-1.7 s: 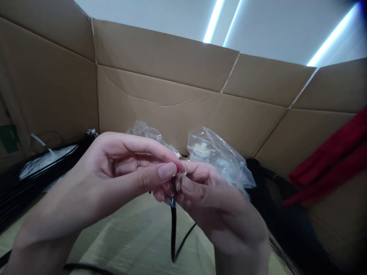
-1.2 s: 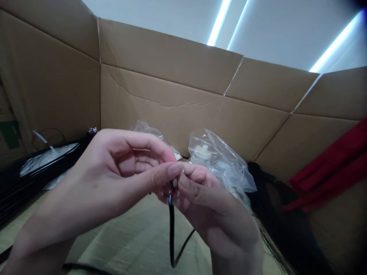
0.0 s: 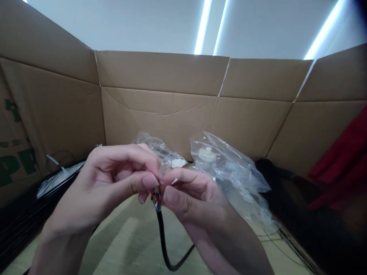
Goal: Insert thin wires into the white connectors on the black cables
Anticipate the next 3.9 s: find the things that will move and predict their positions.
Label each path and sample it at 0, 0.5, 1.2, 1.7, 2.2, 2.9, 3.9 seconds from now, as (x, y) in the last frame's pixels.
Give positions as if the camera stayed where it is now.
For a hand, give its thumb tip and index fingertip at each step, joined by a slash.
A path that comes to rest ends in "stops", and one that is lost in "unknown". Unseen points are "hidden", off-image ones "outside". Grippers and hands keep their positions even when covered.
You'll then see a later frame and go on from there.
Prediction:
black cable with colored wires and white connector: (161, 228) (178, 217) (171, 220) (172, 222) (168, 230) (171, 194) (154, 227)
left hand: (163, 175)/(164, 179) (165, 171)/(164, 166) (162, 169)/(159, 160) (172, 163)/(162, 163) (164, 167)/(164, 174) (175, 160)/(167, 160) (162, 168)/(157, 168)
right hand: (160, 189)/(159, 186) (166, 171)/(165, 182) (159, 186)/(165, 181) (157, 188)/(168, 187) (162, 190)/(164, 195) (177, 179)/(172, 192) (155, 182)/(156, 190)

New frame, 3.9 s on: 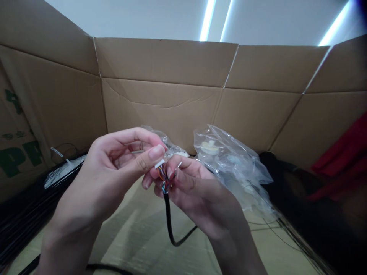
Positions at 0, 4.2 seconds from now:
black cable with colored wires and white connector: (168, 213) (168, 202)
right hand: (167, 170)/(167, 178) (173, 162)/(165, 167)

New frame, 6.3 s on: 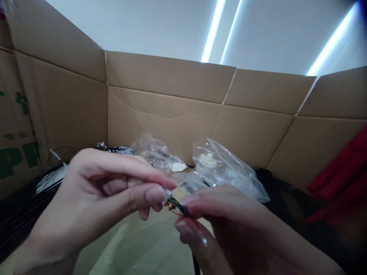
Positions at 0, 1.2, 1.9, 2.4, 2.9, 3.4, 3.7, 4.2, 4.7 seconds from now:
black cable with colored wires and white connector: (185, 211) (188, 242) (188, 235) (191, 236) (186, 211) (193, 231) (196, 222) (194, 213) (202, 233)
left hand: (167, 191)/(170, 182) (158, 193)/(151, 182) (177, 185)/(183, 190) (180, 187)/(181, 190) (180, 195)/(166, 194) (184, 182)/(193, 188) (180, 190)/(192, 198) (193, 173)/(190, 178) (187, 181)/(192, 186)

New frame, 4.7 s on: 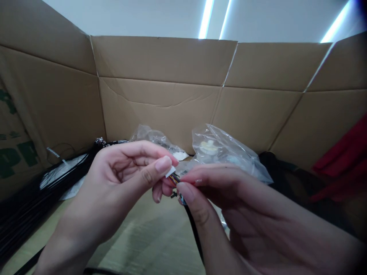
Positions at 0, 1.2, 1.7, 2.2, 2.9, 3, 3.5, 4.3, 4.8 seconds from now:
black cable with colored wires and white connector: (191, 220) (181, 218) (176, 217) (177, 232) (170, 212) (170, 214) (159, 220) (153, 220) (154, 219)
left hand: (177, 166)/(182, 171) (165, 153)/(172, 160) (162, 155)/(167, 158) (174, 184)/(166, 172) (162, 164)/(165, 171) (164, 163)/(168, 165) (171, 159)/(174, 172) (170, 160)/(168, 175) (170, 166)/(170, 177)
right hand: (184, 174)/(175, 174) (164, 179)/(174, 181) (168, 177)/(170, 189) (170, 194)/(184, 208) (169, 173)/(164, 187) (167, 174)/(168, 185) (155, 185)/(166, 197) (152, 187)/(156, 189) (156, 182)/(162, 191)

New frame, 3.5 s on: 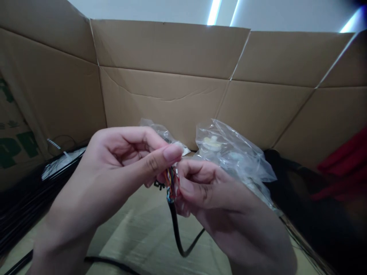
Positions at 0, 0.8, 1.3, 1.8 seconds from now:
black cable with colored wires and white connector: (175, 220) (167, 219) (167, 217) (160, 207)
left hand: (185, 152)/(190, 167) (183, 154)/(182, 170) (183, 160)/(184, 172) (178, 149)/(182, 163)
right hand: (170, 181)/(180, 194) (165, 183)/(168, 185) (167, 177)/(173, 187) (159, 172)/(166, 179)

